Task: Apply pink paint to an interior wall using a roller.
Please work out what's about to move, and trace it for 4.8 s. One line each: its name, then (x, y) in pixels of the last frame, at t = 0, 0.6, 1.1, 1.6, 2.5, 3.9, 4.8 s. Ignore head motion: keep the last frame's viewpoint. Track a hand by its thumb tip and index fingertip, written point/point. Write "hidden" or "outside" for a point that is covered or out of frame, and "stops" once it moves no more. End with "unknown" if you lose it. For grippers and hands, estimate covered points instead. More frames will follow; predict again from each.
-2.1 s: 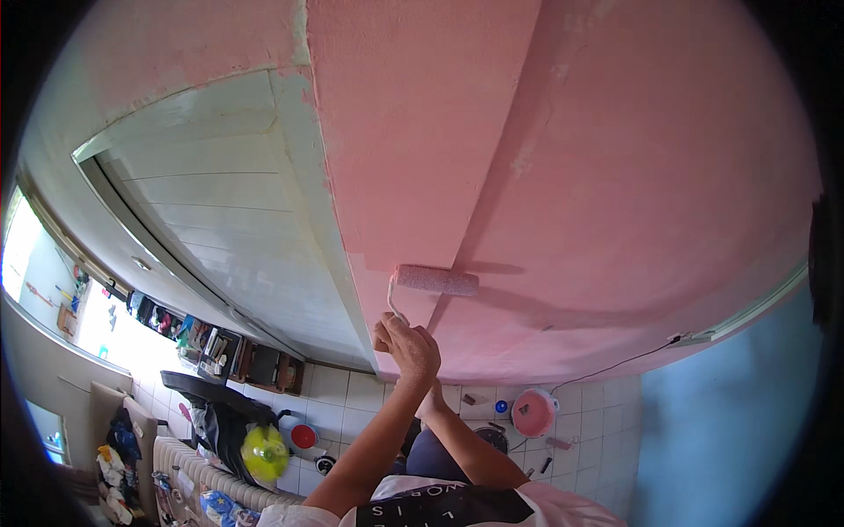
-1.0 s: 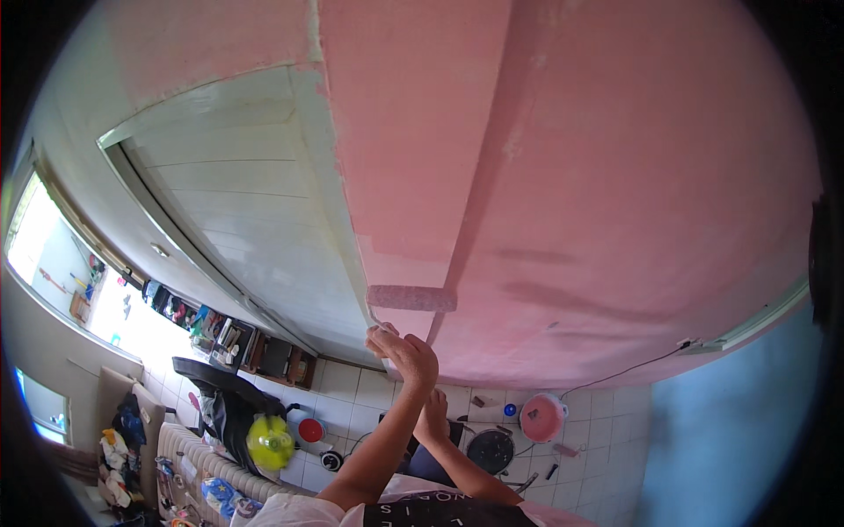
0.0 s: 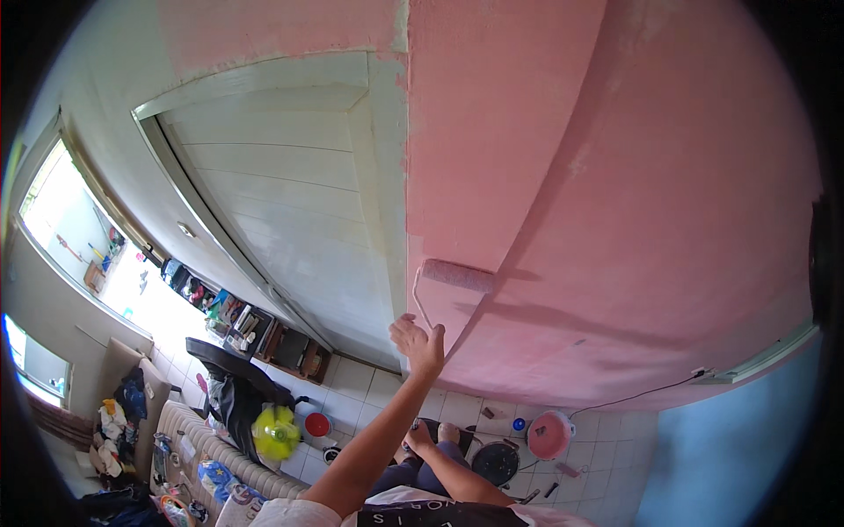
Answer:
long-handled paint roller: (456, 275) (463, 292) (455, 284) (463, 268) (445, 278) (461, 306) (472, 248)
left hand: (438, 329)/(418, 318) (427, 329)/(407, 319) (434, 336)/(414, 317) (430, 318)/(411, 296) (421, 332)/(397, 314) (449, 348)/(423, 327) (453, 326)/(445, 308)
right hand: (397, 423)/(398, 435) (411, 431)/(413, 439) (411, 423)/(414, 431) (413, 416)/(414, 426) (407, 427)/(410, 442) (424, 434)/(427, 445) (423, 408)/(426, 418)

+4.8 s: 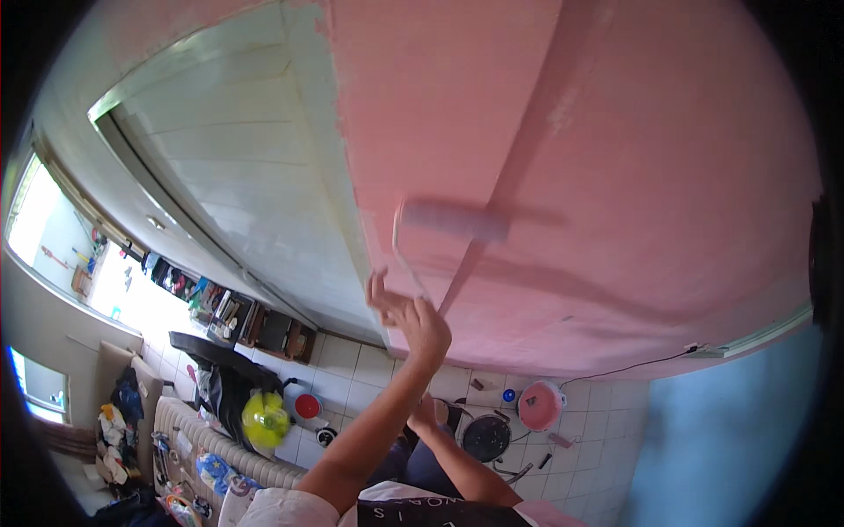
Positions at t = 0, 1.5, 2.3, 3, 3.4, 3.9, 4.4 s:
long-handled paint roller: (452, 220) (429, 260) (441, 273) (429, 262) (509, 91) (446, 231) (474, 64)
left hand: (431, 306)/(422, 287) (392, 337)/(365, 308) (403, 339)/(376, 313) (389, 336)/(359, 307) (402, 228)/(355, 183) (410, 317)/(382, 294) (410, 245)/(360, 197)
right hand: (406, 391)/(410, 402) (366, 436)/(372, 437) (378, 438)/(392, 425) (365, 435)/(376, 427) (369, 365)/(371, 351) (394, 411)/(401, 420) (394, 361)/(397, 377)

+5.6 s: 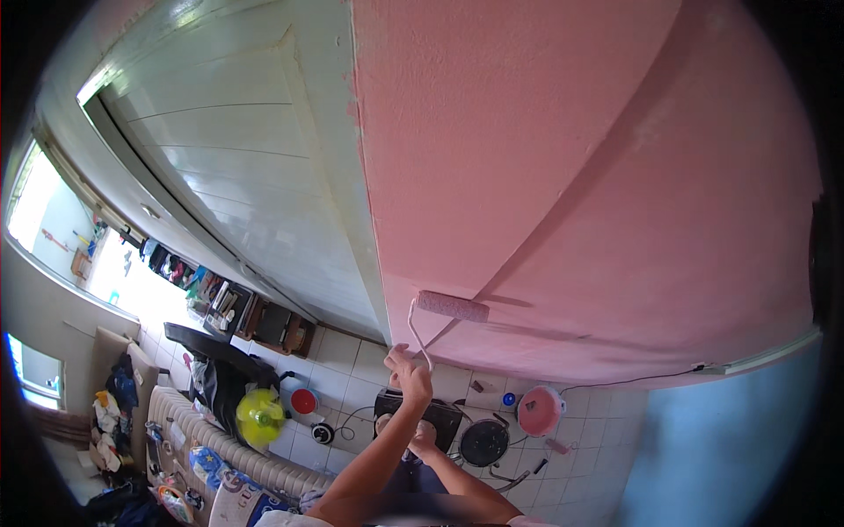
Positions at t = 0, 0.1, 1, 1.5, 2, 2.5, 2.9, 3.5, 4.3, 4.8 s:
long-handled paint roller: (451, 307) (455, 307) (457, 307) (476, 294) (514, 293) (438, 321) (447, 318) (427, 326) (455, 297) (416, 320)
left hand: (425, 369)/(408, 346) (425, 357)/(409, 342) (424, 340)/(414, 328) (433, 326)/(417, 311) (446, 330)/(434, 317) (410, 352)/(416, 344) (408, 347)/(412, 336) (403, 354)/(410, 357) (406, 330)/(412, 330) (390, 356)/(397, 359)
right hand: (401, 435)/(406, 435) (405, 432)/(411, 436) (412, 422)/(417, 431) (412, 411)/(419, 412) (427, 408)/(435, 414) (400, 425)/(406, 430) (396, 434)/(395, 437) (382, 449)/(389, 451) (389, 425)/(401, 425) (386, 429)/(389, 436)

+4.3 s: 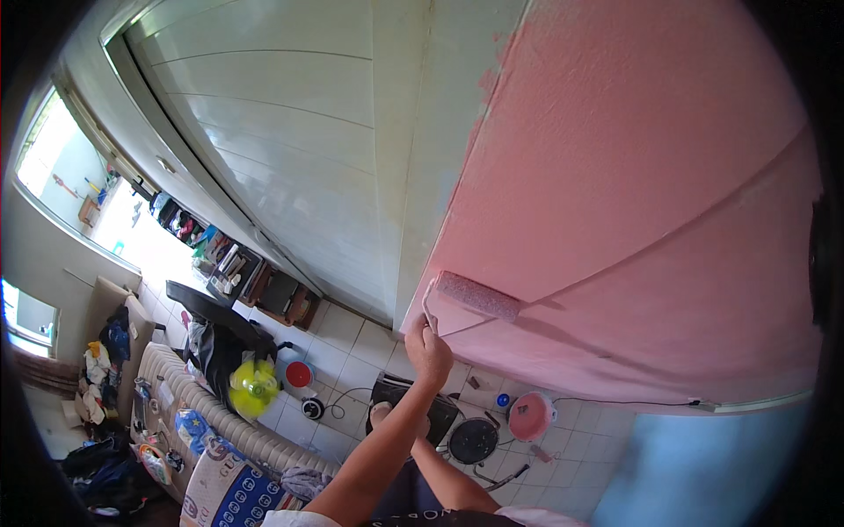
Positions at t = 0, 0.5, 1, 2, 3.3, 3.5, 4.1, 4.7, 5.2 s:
long-handled paint roller: (477, 296) (435, 315) (454, 307) (468, 300) (459, 311) (439, 303) (441, 317) (462, 325) (466, 315)
left hand: (428, 327)/(433, 327) (406, 350)/(412, 354) (412, 344)/(415, 345) (419, 331)/(425, 330) (423, 343)/(427, 347) (399, 340)/(406, 343) (406, 352)/(407, 356) (427, 358)/(429, 362) (433, 345)/(440, 343)
right hand: (388, 417)/(399, 417) (386, 422)/(387, 428) (376, 414)/(387, 414) (366, 432)/(376, 427) (384, 418)/(395, 413) (372, 414)/(382, 407) (365, 424)/(369, 420) (371, 431)/(378, 430) (397, 410)/(404, 419)

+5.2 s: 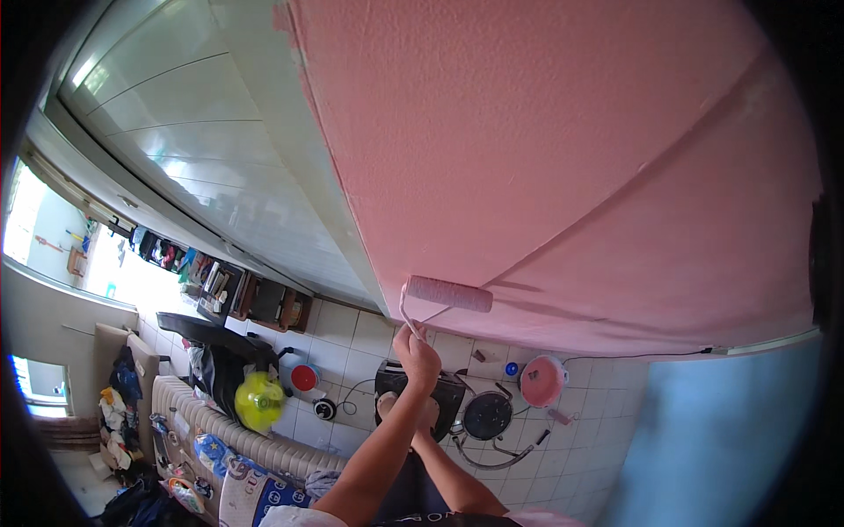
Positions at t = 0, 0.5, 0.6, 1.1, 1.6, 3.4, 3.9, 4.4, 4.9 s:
long-handled paint roller: (448, 294) (455, 306) (460, 302) (478, 291) (454, 315) (495, 312) (532, 273) (614, 241) (597, 280)
left hand: (414, 333)/(422, 329) (422, 329)/(426, 334) (421, 326)/(426, 331) (429, 316)/(433, 315) (421, 343)/(425, 342) (465, 391)/(469, 392) (499, 418)/(500, 413) (531, 439)/(546, 409) (540, 453)/(560, 427)
right hand: (395, 403)/(405, 410) (399, 396)/(412, 398) (395, 396)/(409, 391) (406, 366)/(419, 358) (410, 408)/(420, 401) (455, 387)/(455, 396) (495, 419)/(493, 428) (517, 416)/(503, 430) (512, 425)/(499, 439)

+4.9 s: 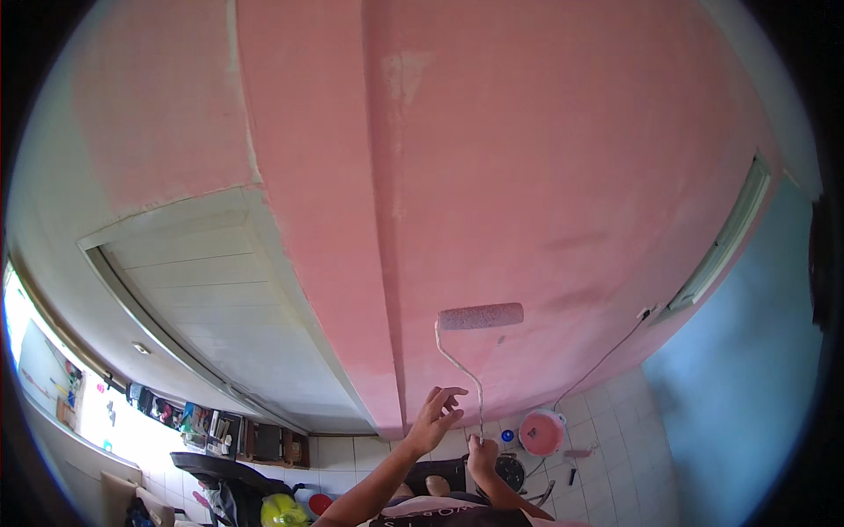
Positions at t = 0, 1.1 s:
long-handled paint roller: (480, 316) (563, 335)
left hand: (461, 413)/(464, 392) (546, 408)/(549, 401)
right hand: (472, 435)/(472, 452) (514, 448)/(507, 464)

